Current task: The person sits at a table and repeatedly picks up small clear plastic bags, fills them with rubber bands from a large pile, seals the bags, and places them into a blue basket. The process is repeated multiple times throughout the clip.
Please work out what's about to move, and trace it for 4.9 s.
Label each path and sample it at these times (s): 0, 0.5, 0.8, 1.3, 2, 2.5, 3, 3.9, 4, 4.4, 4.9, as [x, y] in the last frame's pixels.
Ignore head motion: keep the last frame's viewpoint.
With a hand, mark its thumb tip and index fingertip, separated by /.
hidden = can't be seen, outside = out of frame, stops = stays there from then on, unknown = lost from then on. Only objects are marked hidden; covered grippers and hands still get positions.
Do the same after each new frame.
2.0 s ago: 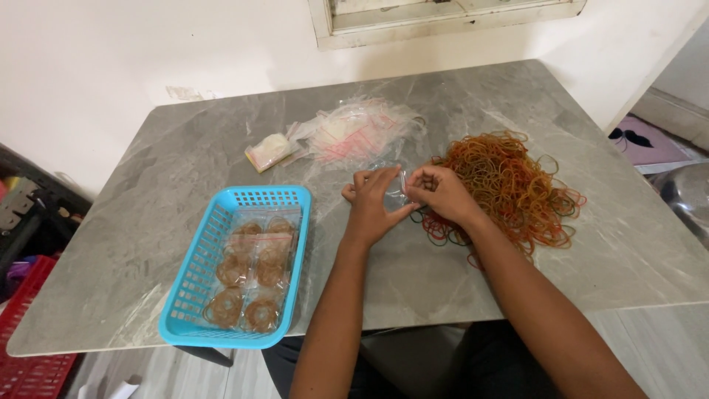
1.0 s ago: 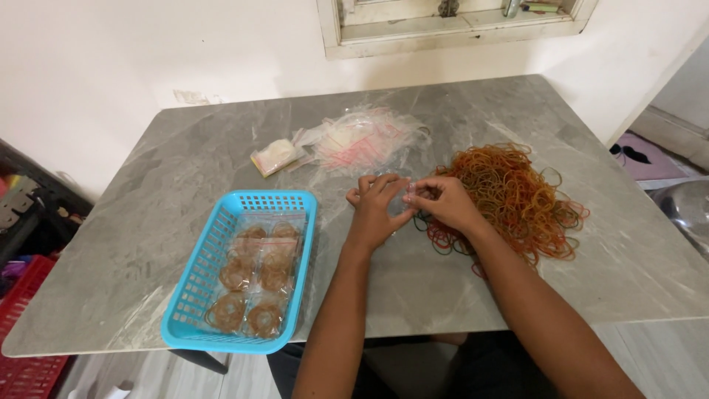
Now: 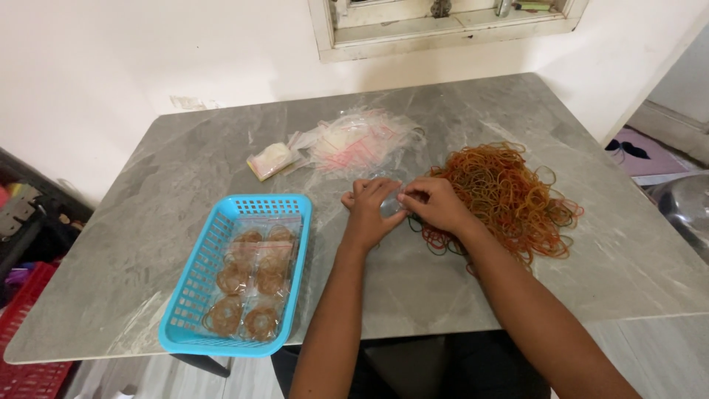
small clear zip bag: [389, 203] [392, 204] [392, 206] [393, 206] [394, 207] [391, 204] [391, 204] [394, 203] [396, 203] [402, 200] [407, 201]
tan rubber band: hidden hidden hidden hidden hidden hidden hidden [438, 186] [434, 188] [429, 185] [417, 196]
left hand: [404, 213]/[401, 186] [405, 214]/[403, 186] [406, 216]/[403, 187] [408, 219]/[404, 186] [410, 219]/[404, 188] [415, 218]/[400, 183] [414, 219]/[401, 183] [419, 218]/[403, 179] [419, 214]/[403, 179] [424, 213]/[408, 178] [424, 213]/[409, 180]
right hand: [400, 197]/[400, 198] [403, 196]/[403, 199] [404, 198]/[406, 200] [401, 201]/[406, 203] [411, 192]/[411, 199] [466, 163]/[465, 166] [440, 209]/[444, 203] [442, 181]/[440, 178] [439, 185]/[439, 181] [439, 180]/[439, 176] [423, 195]/[426, 181]

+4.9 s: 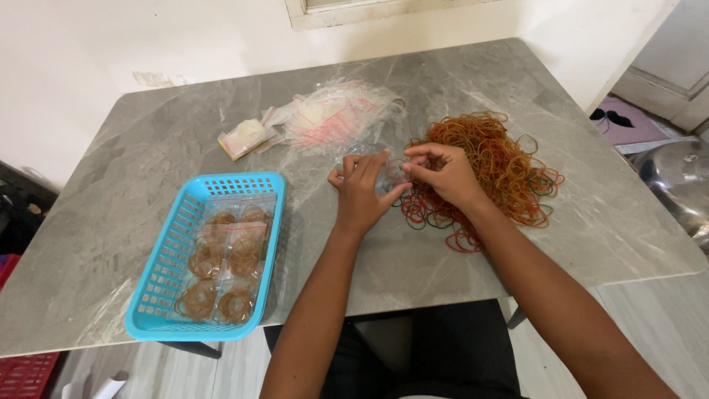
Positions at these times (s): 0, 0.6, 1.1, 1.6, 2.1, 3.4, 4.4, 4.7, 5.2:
small clear zip bag: [387, 175] [379, 175] [359, 169] [367, 171] [373, 173] [390, 179] stops
tan rubber band: hidden hidden hidden hidden hidden [416, 156] [406, 164] [401, 169] [394, 166]
left hand: [405, 188]/[388, 153] [404, 184]/[383, 152] [386, 165]/[362, 144] [396, 174]/[371, 149] [401, 180]/[375, 150] [409, 192]/[391, 156] stops
right hand: [403, 169]/[405, 154] [415, 152]/[412, 154] [439, 150]/[437, 151] [473, 139]/[471, 134] [460, 164]/[460, 162] [423, 152]/[425, 150] [414, 158]/[415, 155] [409, 161]/[409, 157] [405, 157]/[401, 155]

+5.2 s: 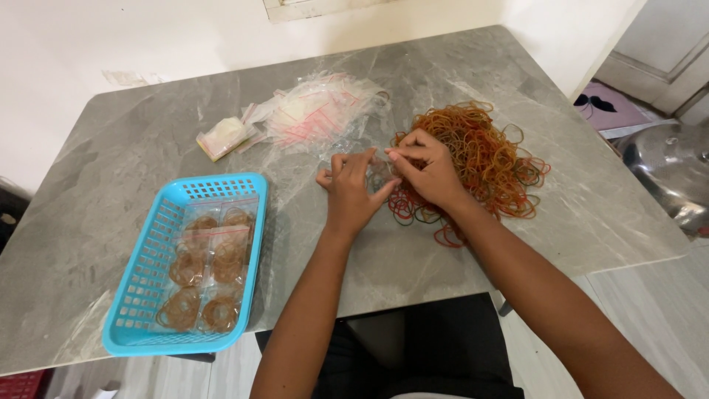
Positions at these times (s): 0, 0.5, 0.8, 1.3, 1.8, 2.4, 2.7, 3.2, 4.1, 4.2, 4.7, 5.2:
small clear zip bag: [376, 174] [340, 165] [339, 167] [342, 168] [359, 169] [374, 171] [376, 171] [378, 171] [341, 168] [344, 168] [348, 169] [354, 168]
tan rubber band: hidden hidden hidden hidden [452, 151] [407, 147] [394, 155] [385, 159] hidden hidden hidden hidden
left hand: [393, 185]/[375, 153] [368, 159]/[339, 139] [369, 161]/[339, 135] [373, 163]/[344, 137] [392, 177]/[358, 143] [396, 180]/[372, 152] [397, 181]/[374, 153] [398, 179]/[375, 154] [372, 161]/[341, 139] [375, 163]/[345, 140] [380, 166]/[349, 140] [387, 173]/[353, 142]
right hand: [391, 152]/[386, 150] [431, 125]/[425, 122] [443, 119]/[435, 116] [453, 166]/[450, 161] [453, 150]/[454, 147] [414, 140]/[414, 139] [402, 146]/[404, 146] [393, 156]/[391, 154] [442, 117]/[434, 120] [442, 116]/[436, 119] [442, 157]/[446, 157] [450, 135]/[452, 135]

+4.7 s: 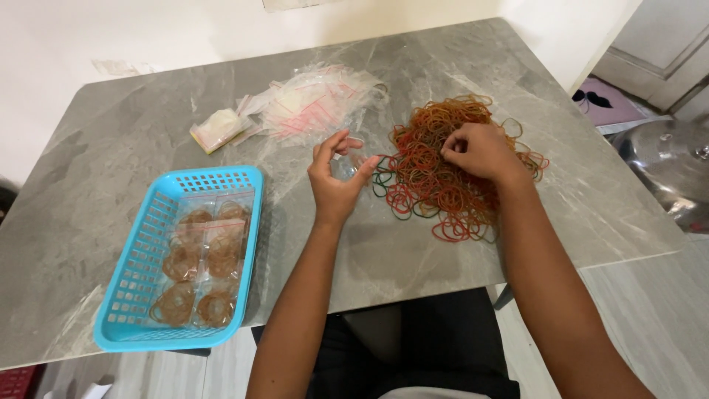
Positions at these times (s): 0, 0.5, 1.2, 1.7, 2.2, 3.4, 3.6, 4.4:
small clear zip bag: [347, 162] [353, 161] [365, 164] [374, 166] [375, 166] [380, 168] [379, 168] [372, 166]
tan rubber band: hidden [452, 131] [473, 116] [417, 139] [402, 148] [387, 160] [386, 163] hidden
left hand: [380, 159]/[348, 131] [386, 166]/[352, 134] [395, 174]/[365, 139] [397, 176]/[371, 145] [398, 176]/[375, 146] [398, 179]/[377, 146] [399, 180]/[377, 146] [395, 176]/[371, 144]
right hand: [442, 150]/[445, 150] [450, 127]/[452, 128] [477, 98]/[473, 105] [425, 128]/[426, 129] [412, 139]/[412, 139] [399, 151]/[396, 148] [397, 152]/[394, 150] [397, 138]/[389, 149]

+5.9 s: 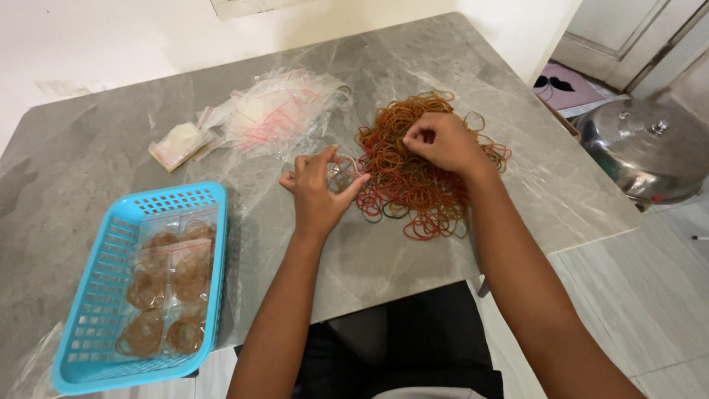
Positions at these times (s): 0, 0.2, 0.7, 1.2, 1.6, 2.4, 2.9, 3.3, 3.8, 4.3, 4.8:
small clear zip bag: [340, 173] [341, 173] [347, 172] [347, 172] [323, 167] [324, 170] [342, 174] stops
tan rubber band: [401, 145] [398, 136] [359, 162] [351, 167] hidden hidden hidden hidden hidden hidden hidden
tan rubber band: hidden hidden hidden hidden hidden [384, 151] [369, 148] [363, 155] stops
left hand: [365, 181]/[337, 151] [366, 182]/[337, 152] [371, 184]/[343, 151] [370, 186]/[344, 150] [354, 169]/[318, 143] [358, 172]/[319, 144] [368, 183]/[341, 153] stops
right hand: [406, 139]/[407, 140] [406, 132]/[405, 131] [368, 157]/[365, 158] [360, 161]/[354, 157] [378, 145]/[371, 143] [391, 143]/[392, 144] [376, 136]/[376, 138] [368, 141]/[370, 145] stops

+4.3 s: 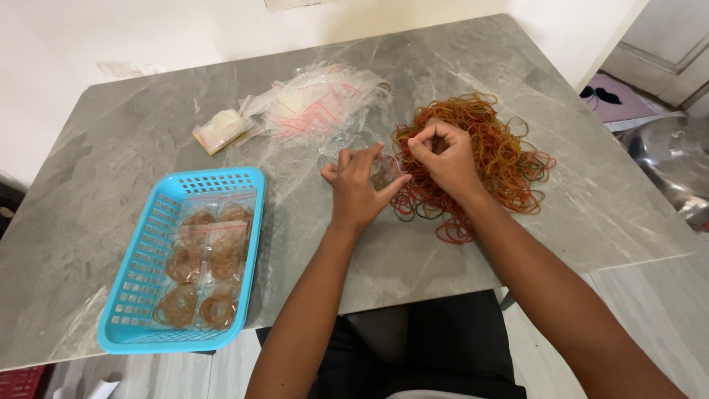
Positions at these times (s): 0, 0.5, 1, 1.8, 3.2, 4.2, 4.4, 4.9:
small clear zip bag: [382, 171] [383, 169] [384, 169] [383, 169] [359, 162] [378, 167] [380, 168] [384, 169]
tan rubber band: hidden hidden hidden hidden [446, 137] [407, 142] [403, 146] [396, 159]
left hand: [407, 180]/[383, 150] [406, 178]/[382, 148] [403, 178]/[382, 149] [402, 176]/[382, 148] [391, 165]/[356, 140] [400, 175]/[378, 148] stops
right hand: [408, 140]/[412, 144] [407, 139]/[409, 145] [405, 141]/[409, 148] [403, 144]/[407, 148] [449, 131]/[453, 132] [415, 141]/[416, 138] [410, 145]/[411, 140] [405, 152]/[405, 148]

